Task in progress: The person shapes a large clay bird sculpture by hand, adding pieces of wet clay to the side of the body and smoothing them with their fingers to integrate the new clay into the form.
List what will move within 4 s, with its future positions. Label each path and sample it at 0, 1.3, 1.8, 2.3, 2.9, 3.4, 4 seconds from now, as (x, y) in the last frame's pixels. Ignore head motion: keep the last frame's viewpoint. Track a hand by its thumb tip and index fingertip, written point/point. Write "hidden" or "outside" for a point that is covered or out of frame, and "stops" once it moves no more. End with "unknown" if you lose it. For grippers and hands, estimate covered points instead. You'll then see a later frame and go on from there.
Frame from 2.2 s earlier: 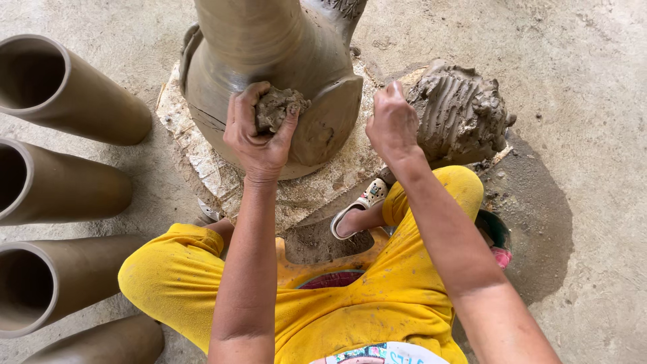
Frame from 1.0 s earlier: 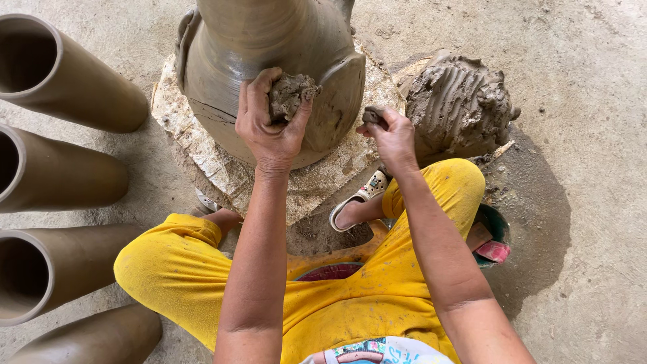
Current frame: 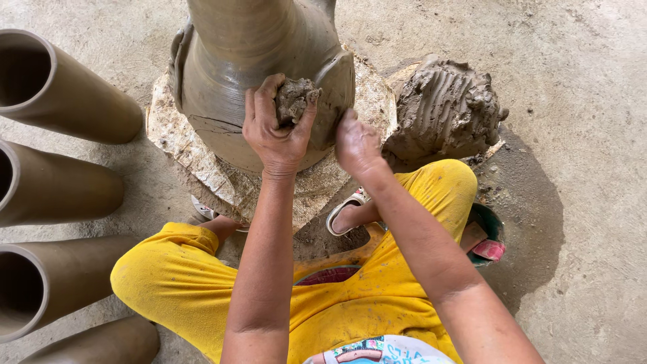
small scrap of wet clay: hidden (363, 114) (365, 98) (368, 107) (366, 130) (376, 81) (372, 90)
left hand: (314, 99)/(280, 77) (320, 103)/(291, 79) (322, 100)/(293, 79) (319, 103)/(290, 81) (320, 107)/(291, 84) (314, 106)/(285, 80) (313, 111)/(286, 84)
right hand: (363, 134)/(368, 131) (348, 124)/(355, 111) (350, 104)/(353, 100) (341, 123)/(357, 106) (355, 132)/(359, 124) (358, 91)/(366, 80) (354, 106)/(368, 85)

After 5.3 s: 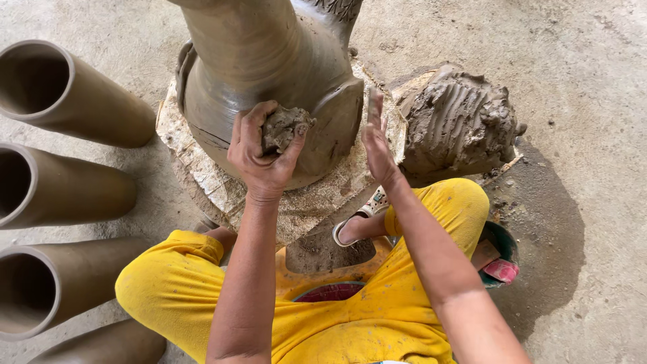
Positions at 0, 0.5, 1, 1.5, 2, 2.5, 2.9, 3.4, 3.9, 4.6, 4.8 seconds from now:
right hand: (368, 128)/(374, 92) (315, 185)/(336, 130) (313, 207)/(310, 159) (309, 222)/(315, 174) (322, 214)/(328, 175) (378, 125)/(375, 99) (345, 176)/(364, 129) (374, 121)/(374, 114) (366, 125)/(366, 97) (372, 137)/(365, 102) (358, 165)/(357, 129)

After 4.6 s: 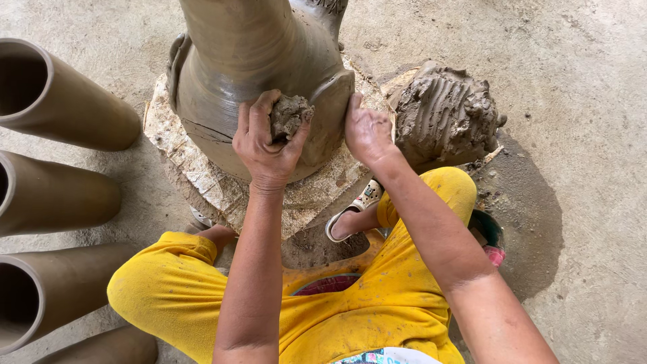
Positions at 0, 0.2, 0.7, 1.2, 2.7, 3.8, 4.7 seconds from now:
sack-covered turntable board: (268, 146) (268, 146) (268, 146) (268, 146) (268, 146) (268, 146) (280, 142)
fist-sized lump of wet clay: (289, 117) (290, 117) (289, 120) (288, 119) (279, 121) (209, 170) (224, 216)
left hand: (305, 121)/(275, 95) (307, 119)/(275, 94) (306, 121)/(274, 96) (305, 120)/(274, 96) (294, 120)/(264, 100) (204, 167)/(195, 156) (209, 208)/(217, 216)
right hand: (364, 130)/(357, 96) (352, 158)/(350, 122) (363, 109)/(354, 80) (356, 162)/(352, 123) (341, 136)/(394, 103) (327, 151)/(373, 106) (360, 127)/(391, 110)

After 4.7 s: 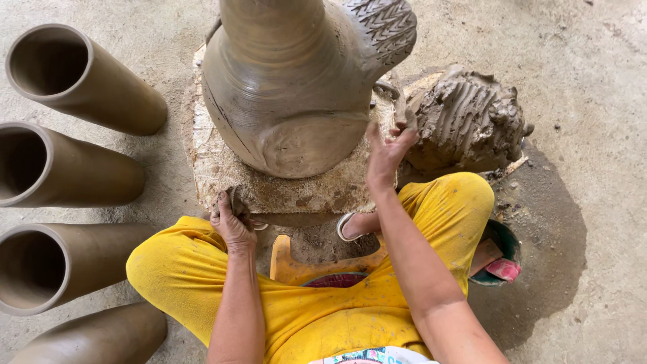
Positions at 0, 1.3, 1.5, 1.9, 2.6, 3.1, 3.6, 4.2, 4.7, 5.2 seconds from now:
fist-sized lump of wet clay: (236, 200) (237, 198) (236, 197) (239, 199) (247, 199) (246, 192) (235, 189) (241, 191) (246, 193) (246, 195)
left hand: (222, 192)/(229, 200) (225, 188)/(230, 196) (225, 188)/(230, 196) (230, 189)/(230, 196) (238, 190)/(238, 191) (235, 178)/(239, 183) (223, 176)/(227, 180) (231, 178)/(228, 183) (236, 182)/(233, 184) (240, 186)/(237, 185)
right hand: (373, 120)/(406, 107) (313, 167)/(370, 125) (350, 136)/(405, 105) (376, 115)/(407, 108) (360, 165)/(366, 130) (446, 159)/(444, 147) (524, 114)/(576, 85) (353, 180)/(366, 136) (344, 183)/(362, 141) (317, 195)/(330, 167)

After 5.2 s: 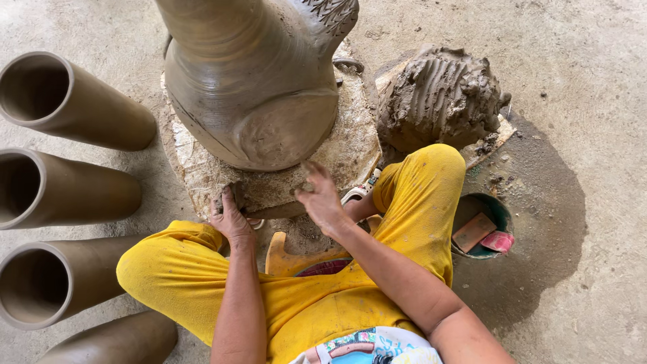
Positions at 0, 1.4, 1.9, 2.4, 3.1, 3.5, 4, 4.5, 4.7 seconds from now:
fist-sized lump of wet clay: (234, 196) (315, 243) (317, 228) (318, 255) (329, 234) (340, 212) hidden hidden hidden
small clay ball: hidden hidden hidden hidden hidden (288, 230) (279, 204) (252, 229) (247, 228)
left hand: (226, 188)/(225, 187) (315, 267)/(299, 228) (321, 250)/(289, 210) (327, 281)/(324, 247) (315, 241)/(314, 223) (301, 231)/(299, 221) (278, 210)/(282, 201) (224, 217)/(222, 191) (215, 217)/(232, 192)
right hand: (300, 188)/(311, 160) (321, 256)/(315, 223) (330, 233)/(325, 218) (329, 237)/(318, 229) (328, 244)/(327, 216) (338, 229)/(336, 209) (315, 190)/(316, 158) (384, 141)/(387, 141) (370, 172)/(364, 179)

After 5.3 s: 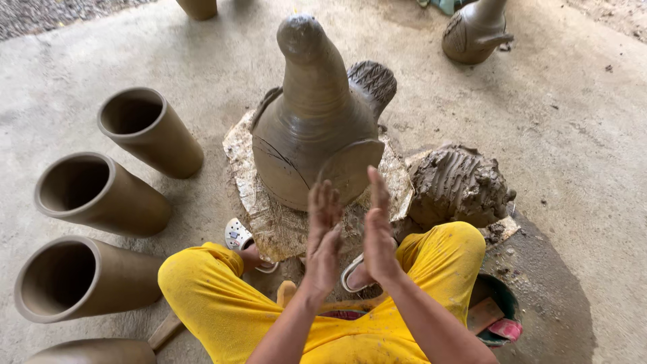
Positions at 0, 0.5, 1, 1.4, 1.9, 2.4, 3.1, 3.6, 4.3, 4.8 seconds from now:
small clay ball: (320, 250) (352, 260) (363, 269) (365, 272) (373, 267) (346, 254) (359, 248) (312, 236) (339, 255) (364, 272)
left hand: (336, 223)/(314, 182) (320, 246)/(315, 183) (342, 272)/(348, 192) (342, 265)/(333, 185) (353, 272)/(351, 198) (304, 227)/(351, 201) (363, 250)/(362, 233) (299, 224)/(313, 226) (278, 226)/(297, 207) (320, 256)/(352, 203)
right hand: (376, 213)/(377, 181) (386, 252)/(376, 195) (398, 256)/(390, 198) (404, 281)/(394, 211) (408, 265)/(408, 199) (374, 246)/(376, 218) (365, 255)/(366, 239) (380, 213)/(376, 206) (351, 222)/(355, 209) (395, 267)/(395, 199)

